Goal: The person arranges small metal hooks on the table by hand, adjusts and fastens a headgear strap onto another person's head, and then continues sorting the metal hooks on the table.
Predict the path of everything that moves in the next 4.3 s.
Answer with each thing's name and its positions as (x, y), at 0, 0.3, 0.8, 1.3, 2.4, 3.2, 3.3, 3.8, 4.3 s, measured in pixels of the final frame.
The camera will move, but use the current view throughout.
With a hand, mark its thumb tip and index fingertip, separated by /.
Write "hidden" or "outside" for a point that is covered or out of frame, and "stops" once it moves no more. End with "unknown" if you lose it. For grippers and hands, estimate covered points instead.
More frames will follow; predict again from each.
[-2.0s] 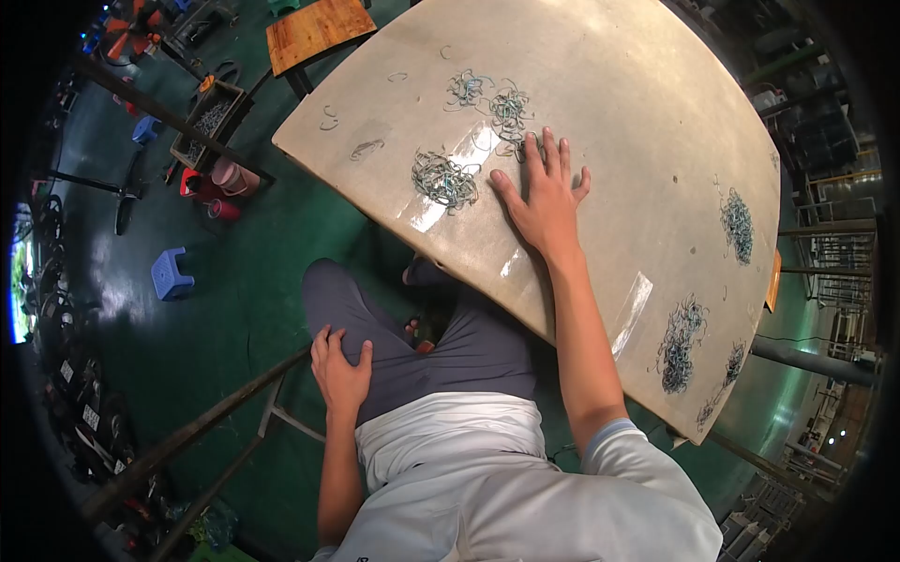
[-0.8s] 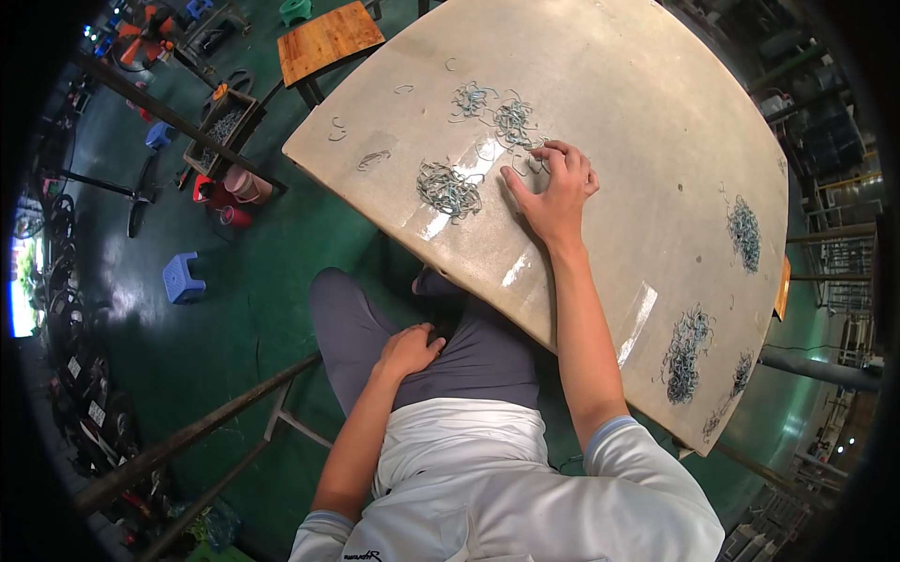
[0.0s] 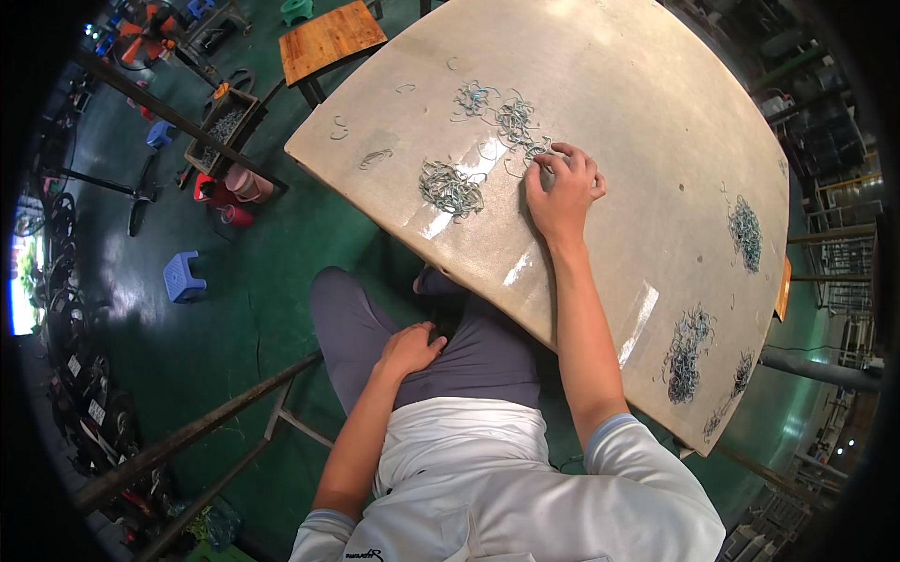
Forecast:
right hand: (533, 169)/(535, 164) (528, 181)/(522, 173) (515, 194)/(506, 181) (498, 186)/(509, 157) (482, 200)/(487, 176) (484, 206)/(489, 196) (503, 195)/(501, 189) (506, 188)/(498, 165) (501, 191)/(489, 166)

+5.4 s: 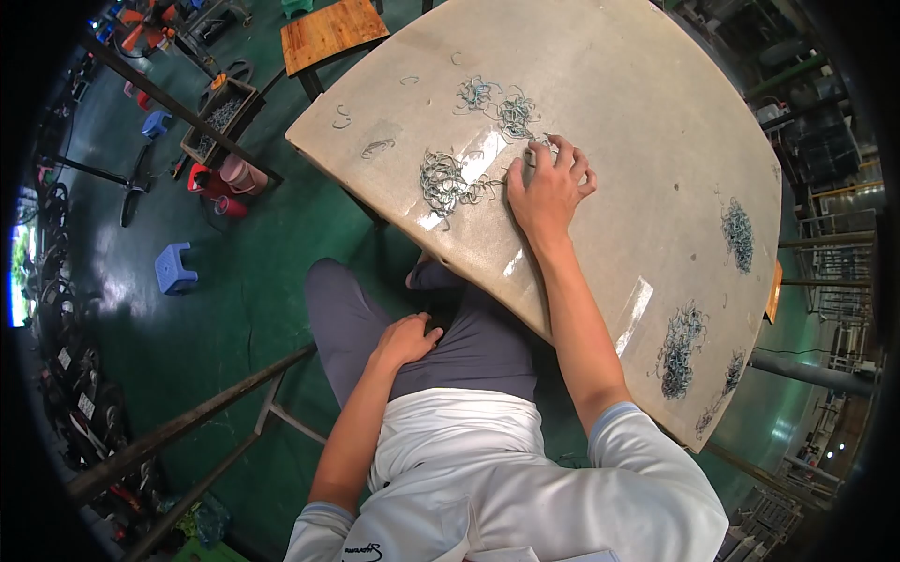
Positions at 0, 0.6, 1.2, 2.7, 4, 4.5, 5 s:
right hand: (521, 164)/(532, 147) (514, 146)/(517, 146) (519, 144)/(524, 141) unknown

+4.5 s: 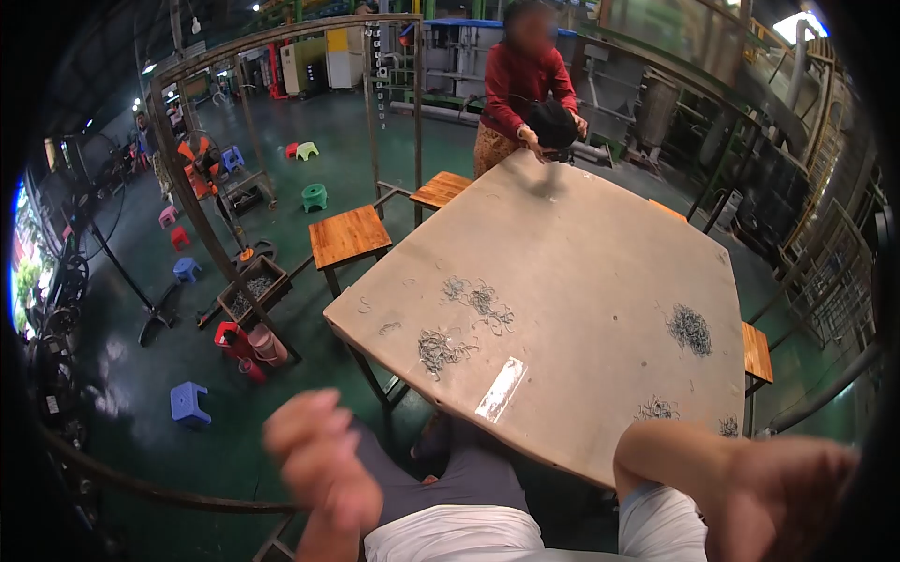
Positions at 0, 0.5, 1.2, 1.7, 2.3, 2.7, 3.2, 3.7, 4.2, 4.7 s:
left hand: (360, 518)/(344, 439) (438, 466)/(422, 460) (436, 467)/(422, 460) (443, 470)/(431, 469) (444, 468)/(431, 470) (446, 466)/(432, 466) (445, 465)/(433, 463) (445, 466)/(433, 464) (447, 466)/(433, 465) (445, 474)/(432, 479)

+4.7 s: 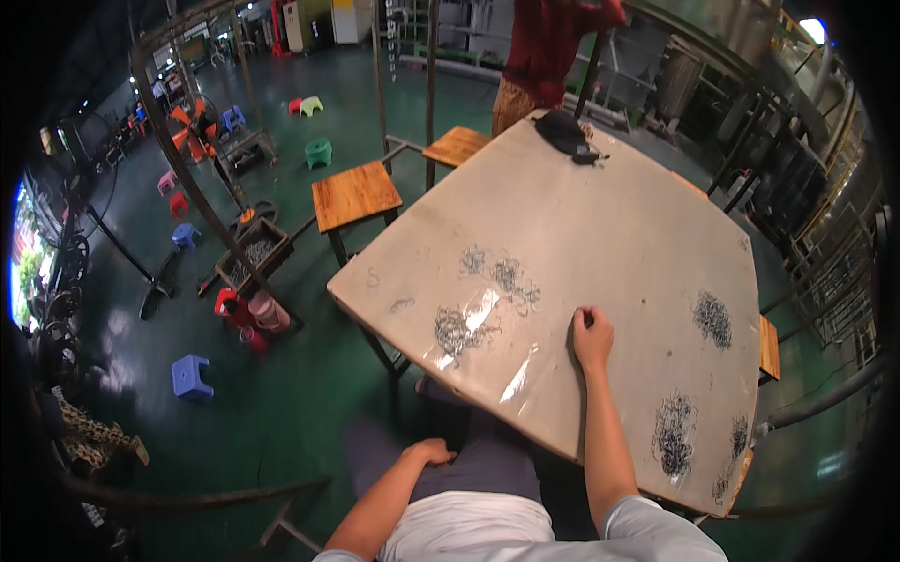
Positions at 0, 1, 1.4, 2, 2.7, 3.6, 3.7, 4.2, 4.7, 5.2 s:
left hand: (457, 457)/(442, 462) (454, 451)/(440, 456) (450, 447)/(437, 448) (453, 444)/(439, 442) stops
right hand: (582, 314)/(583, 313) (554, 319)/(554, 313) (507, 301)/(506, 296) (505, 312)/(514, 301) (526, 300)/(525, 292) (503, 290)/(511, 291) (504, 291)/(513, 292) (518, 290)/(527, 286) (520, 288)/(524, 283) (512, 297)/(510, 291)

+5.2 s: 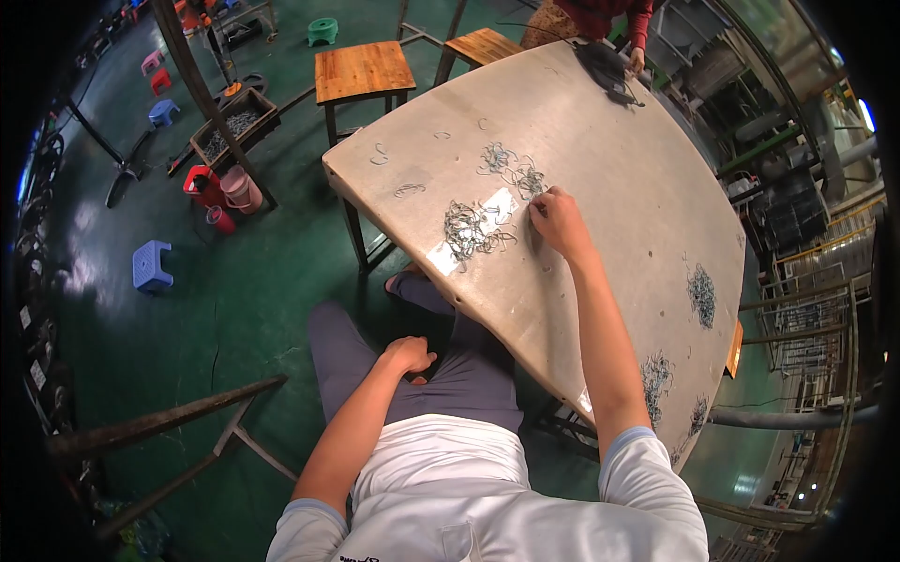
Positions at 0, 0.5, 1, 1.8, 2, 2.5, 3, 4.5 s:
right hand: (535, 209)/(533, 202) (555, 207)/(553, 201) (555, 199)/(555, 204) (550, 206)/(550, 210) (562, 199)/(560, 195) (559, 196)/(563, 197) (554, 203)/(558, 200) (545, 207)/(553, 204)

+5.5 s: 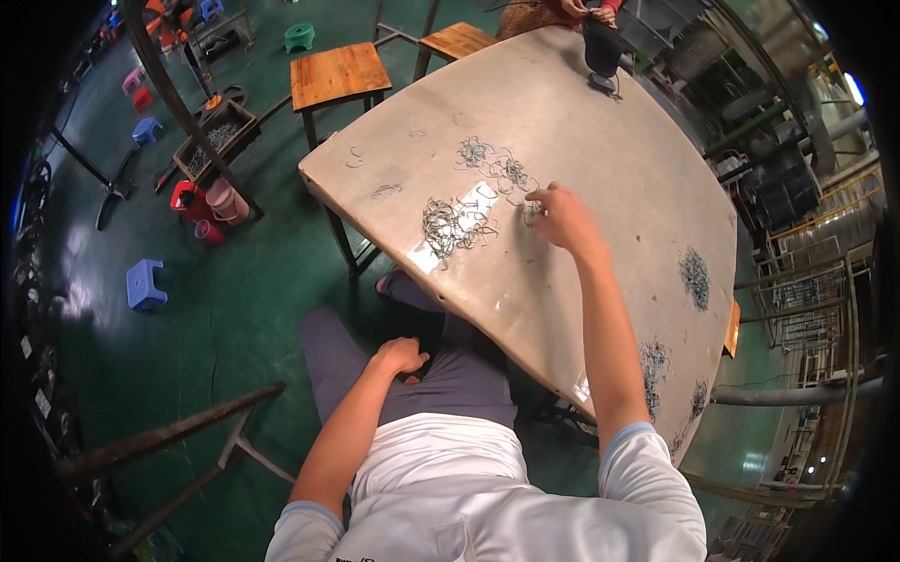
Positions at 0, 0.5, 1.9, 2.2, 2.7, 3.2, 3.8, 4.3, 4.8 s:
right hand: (542, 216)/(531, 202) (513, 221)/(496, 201) (531, 201)/(520, 192) (524, 199)/(511, 188) (527, 198)/(514, 188) (526, 209)/(509, 198) (509, 196)/(495, 175) (519, 198)/(499, 182) (524, 196)/(509, 182)

